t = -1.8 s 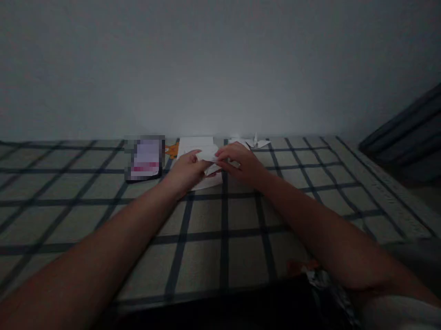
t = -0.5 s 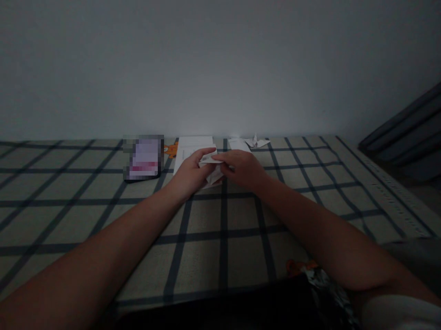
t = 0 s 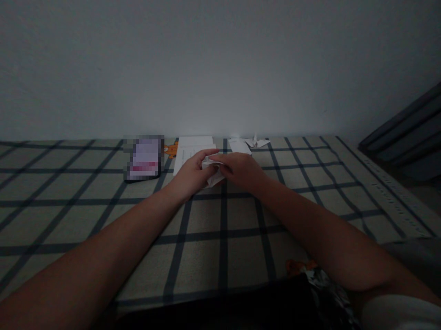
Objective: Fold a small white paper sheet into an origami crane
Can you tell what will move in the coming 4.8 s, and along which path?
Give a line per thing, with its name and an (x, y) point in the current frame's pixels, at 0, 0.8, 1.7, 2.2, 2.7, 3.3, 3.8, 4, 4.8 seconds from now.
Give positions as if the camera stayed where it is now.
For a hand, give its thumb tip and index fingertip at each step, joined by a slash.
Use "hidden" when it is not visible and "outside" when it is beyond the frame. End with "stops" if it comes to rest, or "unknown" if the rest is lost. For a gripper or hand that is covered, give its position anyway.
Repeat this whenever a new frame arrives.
left hand: (220, 168)/(219, 151) (211, 163)/(211, 152) (214, 168)/(214, 156) unknown
right hand: (220, 166)/(208, 159) (217, 168)/(211, 162) (219, 168)/(212, 159) (214, 167)/(216, 139) (214, 168)/(210, 152) (216, 172)/(209, 158) (217, 170)/(211, 160) (216, 171)/(211, 160) (218, 165)/(212, 156)

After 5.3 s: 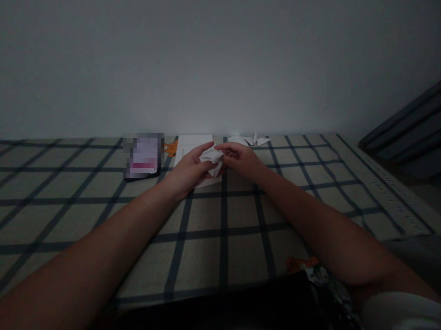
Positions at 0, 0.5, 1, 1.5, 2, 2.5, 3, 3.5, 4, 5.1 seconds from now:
partly folded white origami paper: (214, 159) (216, 159) (216, 159) (215, 159) (215, 160) (215, 158) (214, 157) (216, 156) (211, 163) (216, 170)
left hand: (219, 164)/(215, 143) (221, 168)/(220, 142) (221, 167)/(218, 144) (220, 167)/(215, 143) (223, 170)/(222, 146) (223, 168)/(222, 144) (225, 171)/(221, 146) (223, 172)/(216, 142) (212, 152)/(213, 156) (218, 155)/(217, 158)
right hand: (218, 159)/(213, 149) (217, 160)/(211, 147) (222, 162)/(210, 150) (219, 160)/(214, 150) (220, 160)/(214, 150) (219, 159)/(215, 147) (219, 162)/(214, 146) (221, 160)/(215, 146) (215, 166)/(211, 155) (216, 157)/(217, 160)

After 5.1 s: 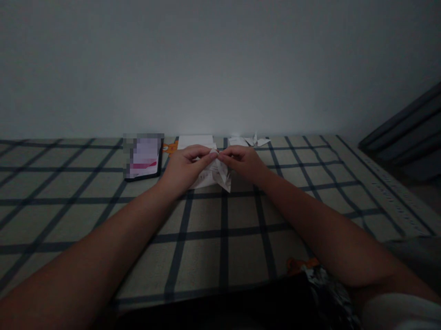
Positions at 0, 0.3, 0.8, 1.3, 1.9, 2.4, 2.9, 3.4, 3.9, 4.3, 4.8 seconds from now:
partly folded white origami paper: (216, 171) (216, 172) (214, 173) (214, 172) (215, 168) (213, 163) (215, 162) (214, 159) stops

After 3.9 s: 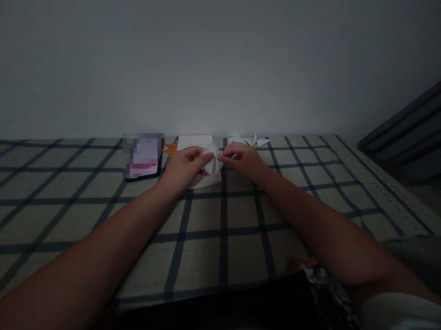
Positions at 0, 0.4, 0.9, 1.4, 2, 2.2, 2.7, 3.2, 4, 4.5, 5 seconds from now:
partly folded white origami paper: (212, 159) (212, 159) (213, 157) (212, 165) (211, 168) (211, 169) (211, 171) (210, 170) (209, 163) (217, 151) (217, 151)
left hand: (216, 155)/(212, 161) (216, 155)/(212, 161) (216, 153)/(212, 157) (218, 159)/(217, 154) (218, 158)/(214, 163) (218, 155)/(214, 156) (218, 156)/(212, 159) (211, 150)/(208, 161) (215, 150)/(216, 155) (208, 144)/(211, 151) (210, 144)/(214, 152)
right hand: (218, 159)/(223, 162) (218, 158)/(222, 161) (217, 158)/(218, 157) (216, 160)/(221, 161) (215, 165)/(218, 168) (215, 167)/(217, 168) (214, 169)/(216, 170) (213, 169)/(216, 171) (215, 163)/(215, 163) (222, 151)/(223, 153) (222, 150)/(227, 154)

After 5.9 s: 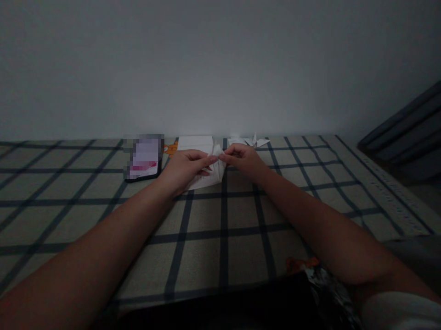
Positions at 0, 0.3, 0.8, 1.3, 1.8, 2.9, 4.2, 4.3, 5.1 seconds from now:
partly folded white origami paper: (217, 162) (217, 163) (218, 157) (219, 161) (219, 163) (218, 164) (214, 174) stops
left hand: (221, 157)/(214, 163) (221, 158)/(209, 164) (213, 149)/(214, 157) (218, 155)/(215, 162) (219, 158)/(215, 164) stops

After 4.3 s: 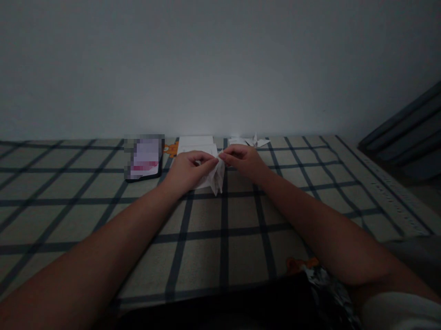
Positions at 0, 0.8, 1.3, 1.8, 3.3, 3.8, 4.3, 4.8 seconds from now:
partly folded white origami paper: (215, 174) (214, 175) (216, 178) (213, 179) (211, 169) (216, 156) (214, 160) (217, 161)
left hand: (217, 161)/(216, 164) (218, 160)/(216, 163) (220, 161)/(218, 165) (221, 161)/(215, 169) (212, 153)/(212, 156) (213, 150)/(215, 146) (218, 154)/(215, 160) (219, 156)/(218, 158)

